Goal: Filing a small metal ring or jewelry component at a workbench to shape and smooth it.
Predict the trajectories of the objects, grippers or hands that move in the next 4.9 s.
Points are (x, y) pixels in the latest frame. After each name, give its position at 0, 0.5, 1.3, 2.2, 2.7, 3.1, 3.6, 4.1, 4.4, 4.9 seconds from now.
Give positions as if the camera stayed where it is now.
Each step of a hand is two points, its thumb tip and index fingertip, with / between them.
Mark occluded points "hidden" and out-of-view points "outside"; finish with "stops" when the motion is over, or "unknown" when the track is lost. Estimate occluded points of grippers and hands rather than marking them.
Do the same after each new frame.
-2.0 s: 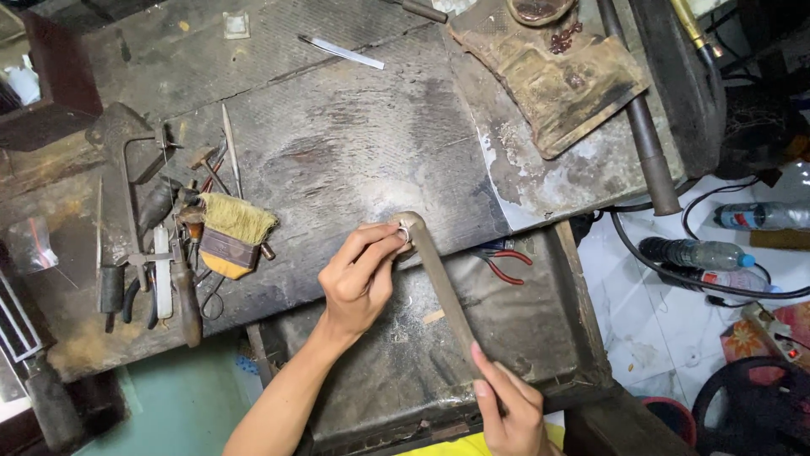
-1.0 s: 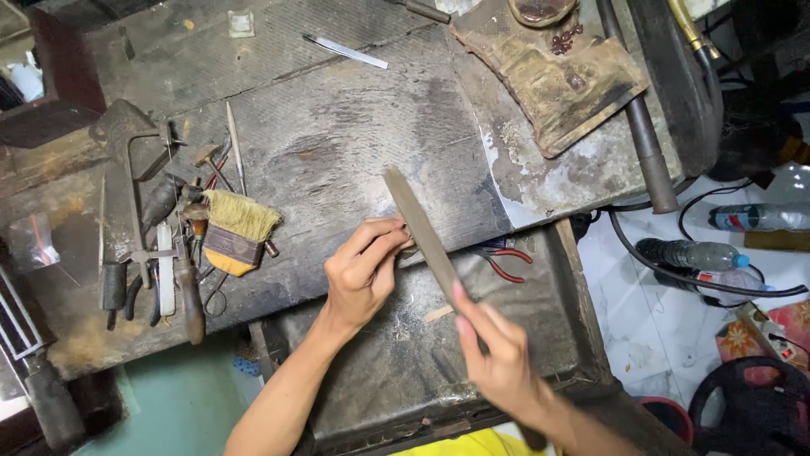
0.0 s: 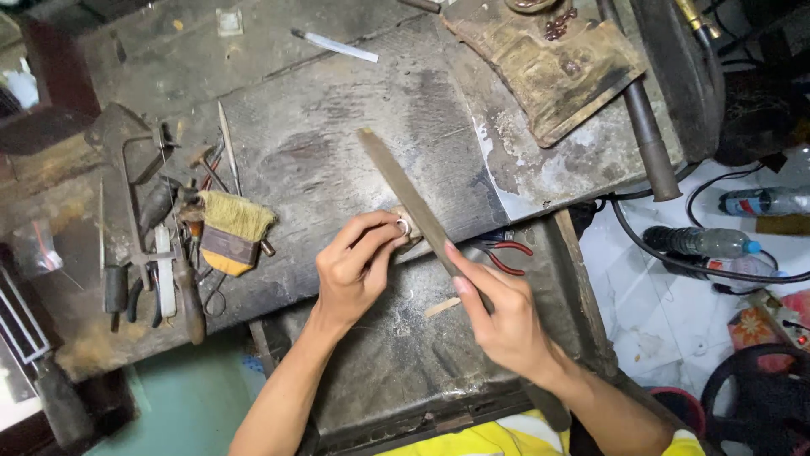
long flat metal file: (439, 237) (449, 303) (446, 288) (410, 219) (456, 323) (422, 228) (437, 270) (459, 327) (416, 226) (460, 325)
right hand: (459, 282)/(451, 246) (458, 346)/(457, 312) (459, 332)/(455, 298) (435, 271)/(420, 232) (477, 371)/(469, 335) (443, 279)/(433, 239) (449, 318)/(448, 278) (479, 372)/(473, 337) (432, 277)/(426, 234) (475, 368)/(474, 334)

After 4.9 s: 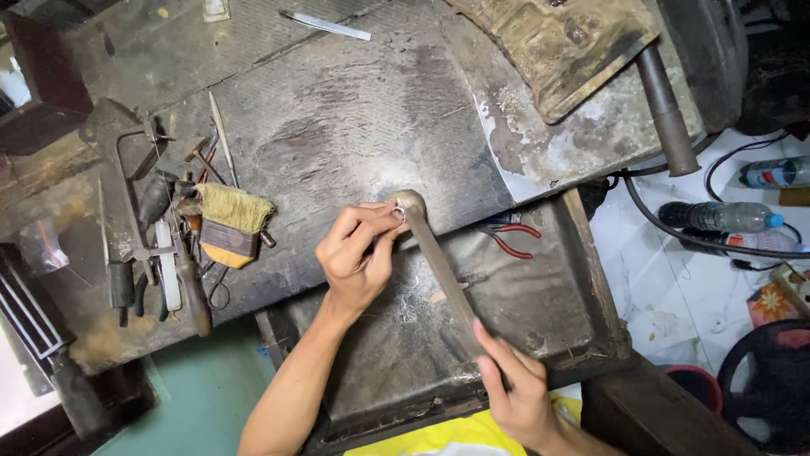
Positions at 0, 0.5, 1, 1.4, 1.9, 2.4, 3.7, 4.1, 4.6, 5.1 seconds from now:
long flat metal file: (466, 315) (442, 230) (419, 223) (465, 299) (413, 209) (448, 266) (478, 302) (432, 222) (465, 301) (473, 280)
left hand: (395, 221)/(399, 224) (392, 222)/(400, 227) (388, 221)/(400, 227) (395, 222)/(399, 225) (395, 219)/(403, 229) (384, 222)/(397, 223) (376, 219)/(399, 224) (384, 223)/(400, 226) stops
right hand: (483, 359)/(481, 324) (466, 286)/(457, 246) (446, 270)/(432, 228) (485, 348)/(482, 309) (456, 252)/(435, 219) (468, 313)/(460, 276) (495, 348)/(495, 311) (457, 270)/(443, 228) (472, 342)/(475, 310) (485, 326)/(487, 291)

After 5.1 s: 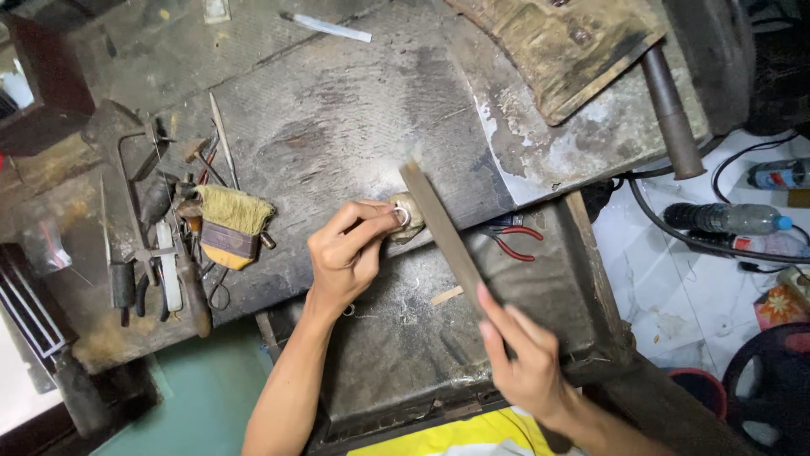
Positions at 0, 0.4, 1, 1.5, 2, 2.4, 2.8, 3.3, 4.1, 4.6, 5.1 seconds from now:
long flat metal file: (471, 280) (438, 234) (475, 312) (460, 241) (435, 244) (465, 281) (421, 227) (470, 319) (476, 310) (486, 280) (483, 281)
small silver ring: (401, 217) (402, 218) (401, 207) (402, 215) (399, 216) (399, 213) (398, 220) (398, 211) (399, 214) (380, 229) (371, 232)
left hand: (381, 220)/(395, 223) (377, 216)/(396, 222) (398, 222)/(397, 219) (399, 221)/(403, 224) (388, 218)/(398, 220) (399, 219)/(399, 223) (396, 213)/(401, 226) (391, 217)/(396, 218) (389, 218)/(395, 221) (373, 241)/(367, 226) (356, 234)/(363, 225)
right hand: (483, 326)/(485, 291) (461, 281)/(451, 241) (489, 353)/(486, 323) (474, 293)/(473, 255) (458, 292)/(450, 251) (484, 330)/(482, 291) (459, 275)/(437, 241) (489, 358)/(480, 326) (491, 349)/(491, 320) (491, 314)/(500, 281) (487, 321)/(498, 278)

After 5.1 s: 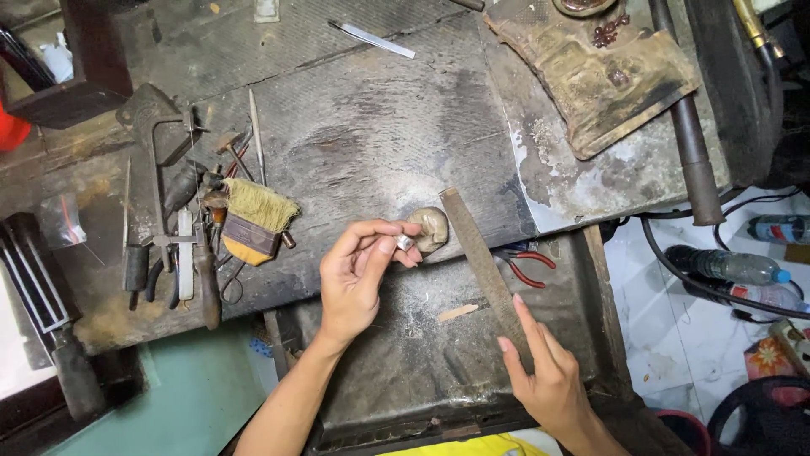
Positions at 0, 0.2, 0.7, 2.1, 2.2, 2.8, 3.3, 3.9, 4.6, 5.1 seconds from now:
long flat metal file: (501, 303) (503, 303) (494, 323) (478, 325) (462, 277) (483, 346) (478, 268) (454, 236) (449, 225) (470, 275)
small silver ring: (404, 242) (410, 240) (434, 228) (430, 231) (429, 233) (430, 226) (432, 233) (433, 236) (434, 236) (432, 229)
left hand: (389, 243)/(397, 234) (415, 252)/(406, 230) (432, 241)/(431, 235) (427, 237)/(429, 235) (425, 237)/(430, 239) (426, 238)/(429, 234) (428, 239)/(428, 239) (424, 239)/(431, 241) (429, 234)/(432, 243) (419, 234)/(430, 236)
right hand: (501, 343)/(517, 301) (501, 354)/(524, 306) (516, 370)/(509, 332) (499, 372)/(492, 335) (478, 327)/(474, 289) (504, 390)/(495, 358) (493, 327)/(491, 286) (476, 291)/(466, 249) (470, 272)/(457, 236) (478, 326)/(481, 289)

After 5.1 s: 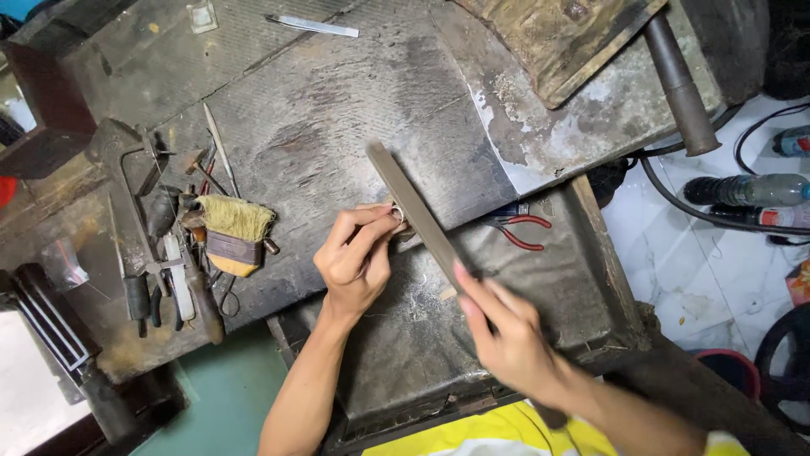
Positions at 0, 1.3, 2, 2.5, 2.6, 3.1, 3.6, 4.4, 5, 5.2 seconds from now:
long flat metal file: (447, 255) (476, 312) (473, 320) (435, 226) (469, 265) (405, 209) (463, 300) (458, 293) (475, 318) (433, 251)
right hand: (463, 304)/(459, 267) (494, 353)/(489, 320) (498, 364)/(487, 332) (464, 278)/(450, 243) (490, 317)/(485, 277) (434, 259)/(419, 219) (483, 344)/(476, 308) (478, 332)/(469, 298) (502, 362)/(489, 328) (456, 298)/(449, 257)

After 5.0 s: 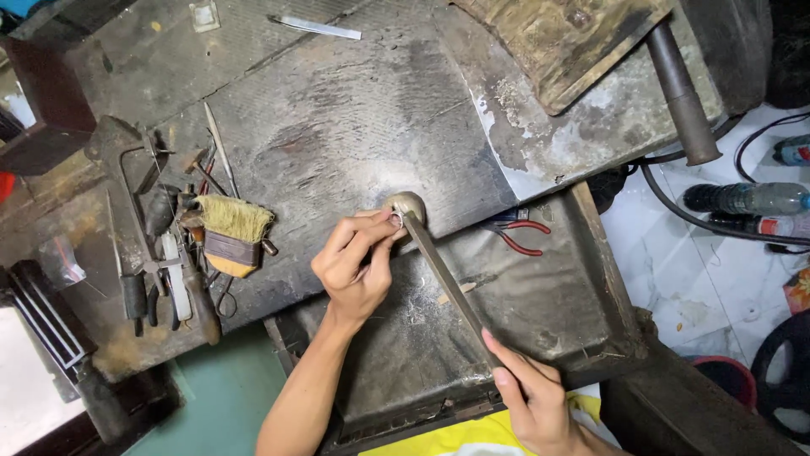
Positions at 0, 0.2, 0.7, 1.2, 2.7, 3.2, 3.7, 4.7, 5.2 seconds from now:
long flat metal file: (475, 326) (435, 257) (474, 322) (439, 238) (463, 281) (428, 227) (485, 325) (481, 298) (465, 312)
left hand: (392, 226)/(395, 229) (387, 229)/(398, 232) (390, 225)/(396, 230) (389, 230)/(395, 234) (404, 230)/(396, 230) (403, 229)/(402, 235) (391, 223)/(399, 225) (392, 239)/(387, 222) (391, 230)/(388, 214)
right hand: (502, 371)/(489, 336) (457, 306)/(451, 264) (499, 367)/(489, 335) (465, 294)/(454, 249) (480, 328)/(477, 291) (458, 276)/(439, 240) (506, 366)/(501, 333) (506, 342)/(498, 309) (492, 356)/(481, 320)

